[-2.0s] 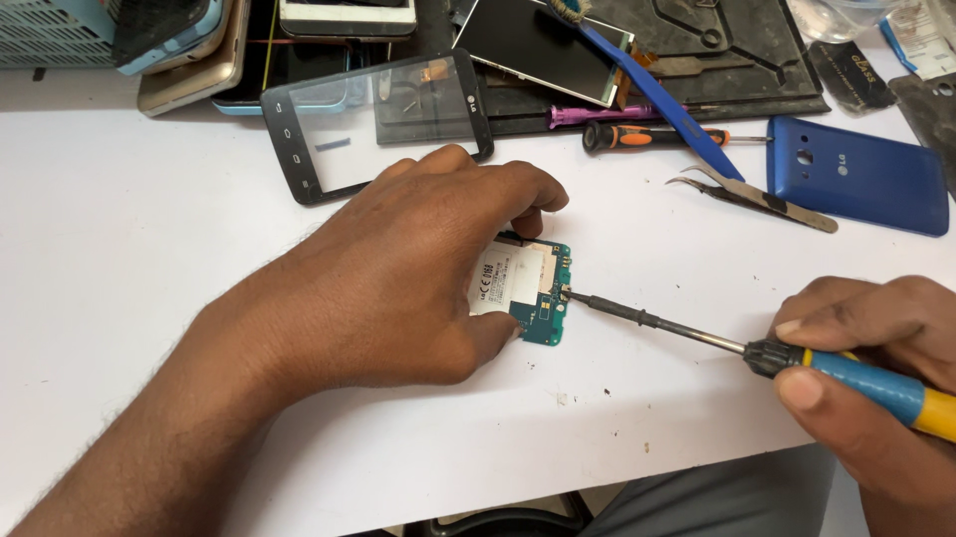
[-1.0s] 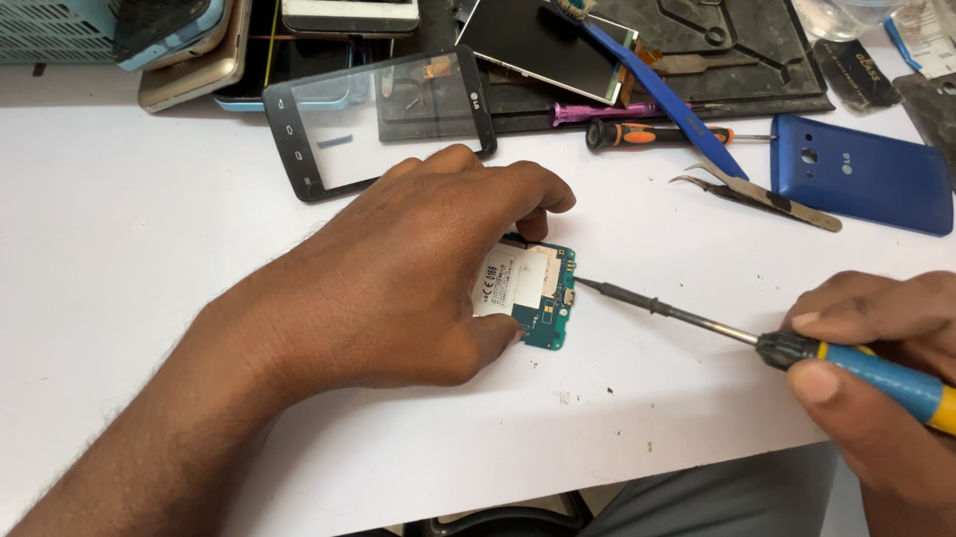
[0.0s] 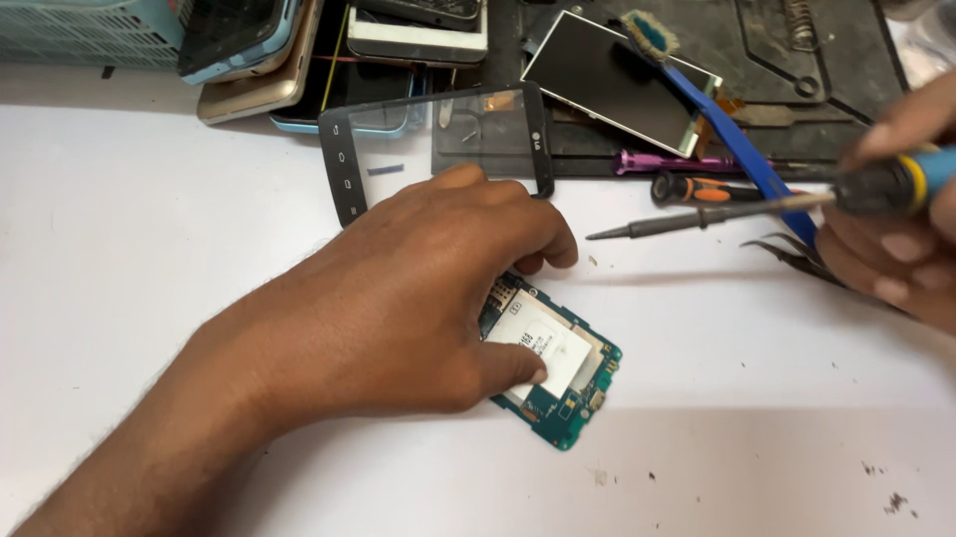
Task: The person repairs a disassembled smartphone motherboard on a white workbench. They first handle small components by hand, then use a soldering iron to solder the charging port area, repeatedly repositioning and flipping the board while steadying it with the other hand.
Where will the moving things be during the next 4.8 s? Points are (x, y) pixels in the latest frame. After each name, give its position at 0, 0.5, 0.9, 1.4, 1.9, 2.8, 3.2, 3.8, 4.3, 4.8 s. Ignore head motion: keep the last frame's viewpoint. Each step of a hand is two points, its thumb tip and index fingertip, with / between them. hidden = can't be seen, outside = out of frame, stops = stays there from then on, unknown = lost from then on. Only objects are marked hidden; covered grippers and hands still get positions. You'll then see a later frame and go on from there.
green smartphone motherboard: (526, 336) (503, 341) stops
blue and yellow soldering iron: (869, 189) (841, 327) (870, 346) (842, 311) (814, 328) (798, 331) (788, 323) stops
blue toothbrush: (727, 131) (724, 138) (702, 180) (698, 171) stops
left hand: (525, 379)/(555, 274) (502, 379)/(536, 293) stops
right hand: (943, 204)/(877, 156) (852, 325)/(837, 294) (864, 273)/(864, 286) (847, 296)/(833, 310) (855, 294)/(807, 298) (832, 299)/(786, 275) (818, 288)/(781, 271) (817, 286)/(774, 272) stops

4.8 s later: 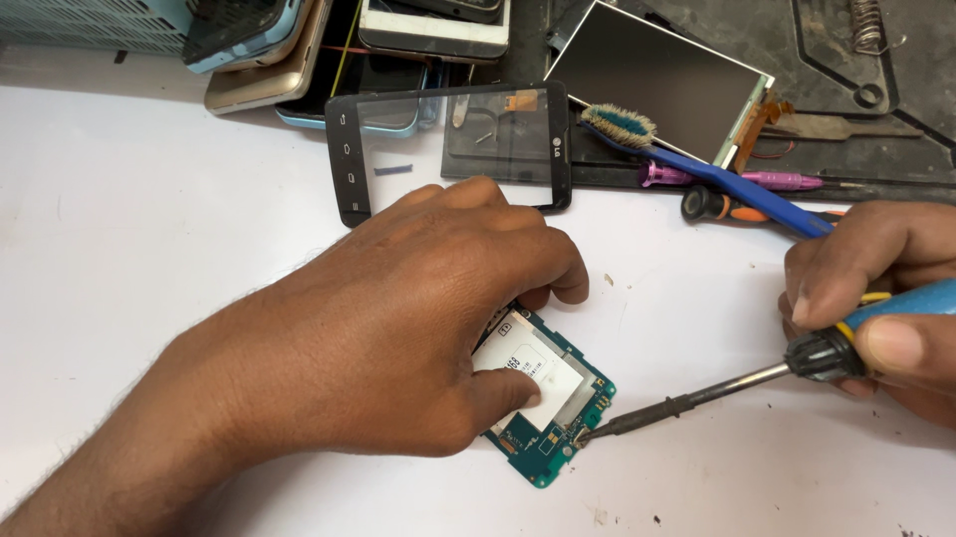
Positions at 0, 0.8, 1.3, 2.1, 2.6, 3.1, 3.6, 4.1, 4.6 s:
blue and yellow soldering iron: (819, 357) (815, 356) (816, 357) (816, 360) (808, 341) (782, 327) (808, 348) (840, 349) (842, 349)
left hand: (510, 397)/(555, 306) (508, 398)/(553, 307) (511, 397)/(555, 309) (533, 378)/(569, 295) (447, 25)/(427, 73) outside/(452, 19) outside outside outside
right hand: (859, 322)/(811, 297) (854, 323)/(810, 300) (858, 325)/(814, 303) (856, 328)/(812, 301) (851, 317)/(811, 291) (828, 308)/(788, 282) (850, 322)/(804, 295) (881, 312)/(829, 288) (894, 314)/(829, 296)

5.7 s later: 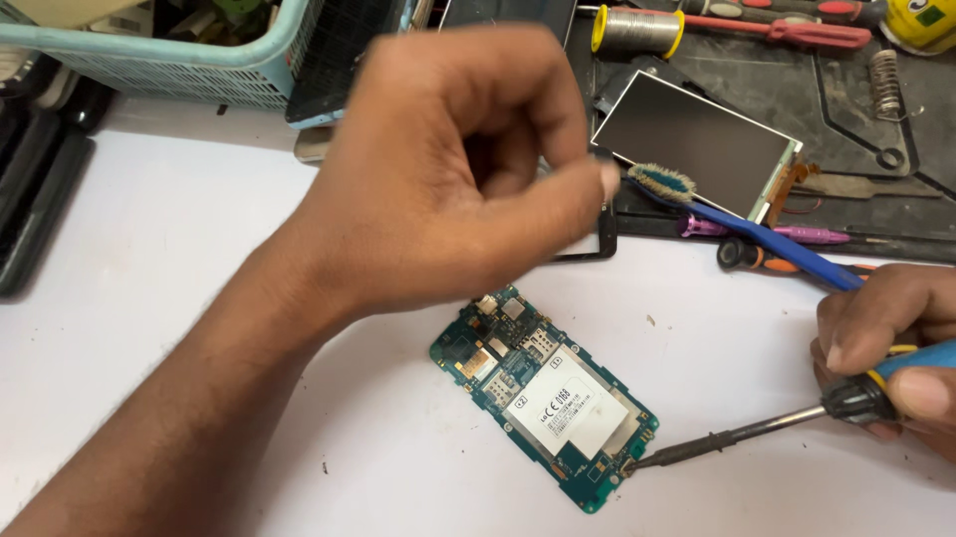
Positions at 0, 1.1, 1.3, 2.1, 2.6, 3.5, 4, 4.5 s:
green smartphone motherboard: (544, 394) (546, 390) (548, 387) (556, 400) (554, 395) (558, 414) (577, 416) (572, 408)
blue and yellow soldering iron: (854, 400) (918, 363) (894, 373) (840, 364) (834, 382) (861, 364) (876, 351) (892, 367)
left hand: (577, 177)/(544, 184) (480, 365)/(532, 282) (476, 367)/(530, 292) (489, 373)/(551, 356) (513, 375)/(553, 314) (537, 381)/(586, 354) (571, 477)/(531, 325) (549, 436)/(600, 320)
right hand: (892, 372)/(844, 348) (954, 329)/(896, 321) (955, 329)/(883, 321) (915, 353)/(830, 320) (908, 339)/(834, 331) (951, 340)/(862, 316) outside/(883, 318) (891, 350)/(884, 315)

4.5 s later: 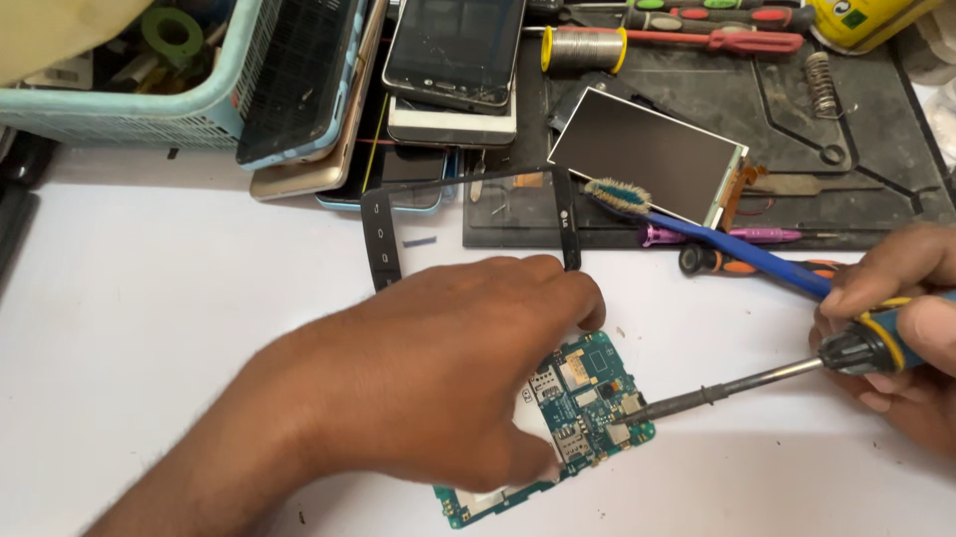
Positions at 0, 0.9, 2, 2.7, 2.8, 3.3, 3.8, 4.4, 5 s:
green smartphone motherboard: (550, 424) (548, 427) (549, 429) (548, 430) (549, 431) (547, 431) (545, 433) (569, 434) (555, 395)
blue and yellow soldering iron: (854, 351) (841, 367) (828, 362) (822, 359) (820, 357) (823, 363) (831, 354) (870, 334) outside
left hand: (530, 453)/(571, 331) (529, 450)/(592, 350) (529, 454)/(594, 354) (527, 456)/(588, 356) (527, 458)/(588, 358) (525, 460)/(588, 357) (523, 461)/(587, 355) (530, 519)/(552, 356) (553, 432)/(560, 401)
right hand: (852, 334)/(843, 300) (898, 319)/(839, 318) (892, 328)/(831, 320) (885, 331)/(830, 318) (882, 331)/(830, 317) (879, 331)/(834, 319) (893, 323)/(841, 314) (916, 302)/(873, 299) outside

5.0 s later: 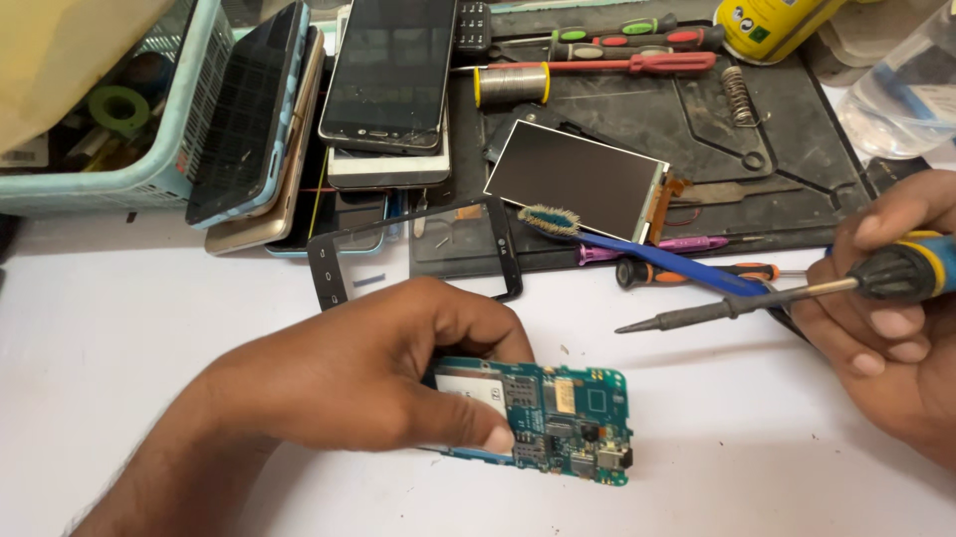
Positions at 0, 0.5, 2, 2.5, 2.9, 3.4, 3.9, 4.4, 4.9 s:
blue and yellow soldering iron: (889, 274) (876, 278) (805, 331) (796, 321) (799, 324) (797, 327) (803, 326) (805, 328) (821, 348)
left hand: (509, 450)/(518, 418) (496, 438)/(506, 405) (509, 447)/(518, 341) (509, 446)/(518, 343) (515, 445)/(523, 340) (511, 447)/(523, 340) stops
right hand: (920, 218)/(892, 235) (922, 212)/(883, 237) (848, 294)/(823, 300) (836, 284)/(811, 302) (843, 288)/(814, 300) (844, 290)/(814, 301) (845, 287)/(819, 299) (850, 292)/(829, 306) (866, 306)/(843, 323)

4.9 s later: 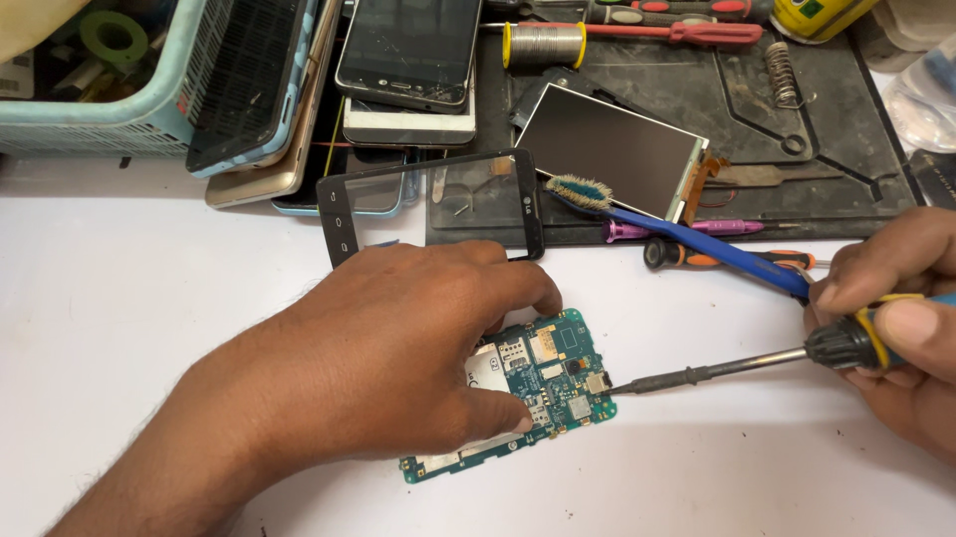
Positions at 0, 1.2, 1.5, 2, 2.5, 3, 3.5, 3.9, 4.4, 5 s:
green smartphone motherboard: (506, 392) (502, 410) stops
blue and yellow soldering iron: (839, 345) (815, 330) (816, 330) (815, 330) (835, 327) (827, 327) (818, 323) (813, 316) stops
left hand: (520, 438)/(542, 325) (511, 423)/(542, 314) stops
right hand: (892, 304)/(864, 320) (866, 301)/(838, 303) (865, 298)/(838, 307) (866, 298)/(837, 301) (881, 288)/(848, 293) (877, 295)/(853, 308) (866, 295)/(844, 301) (857, 265)/(835, 292) stops

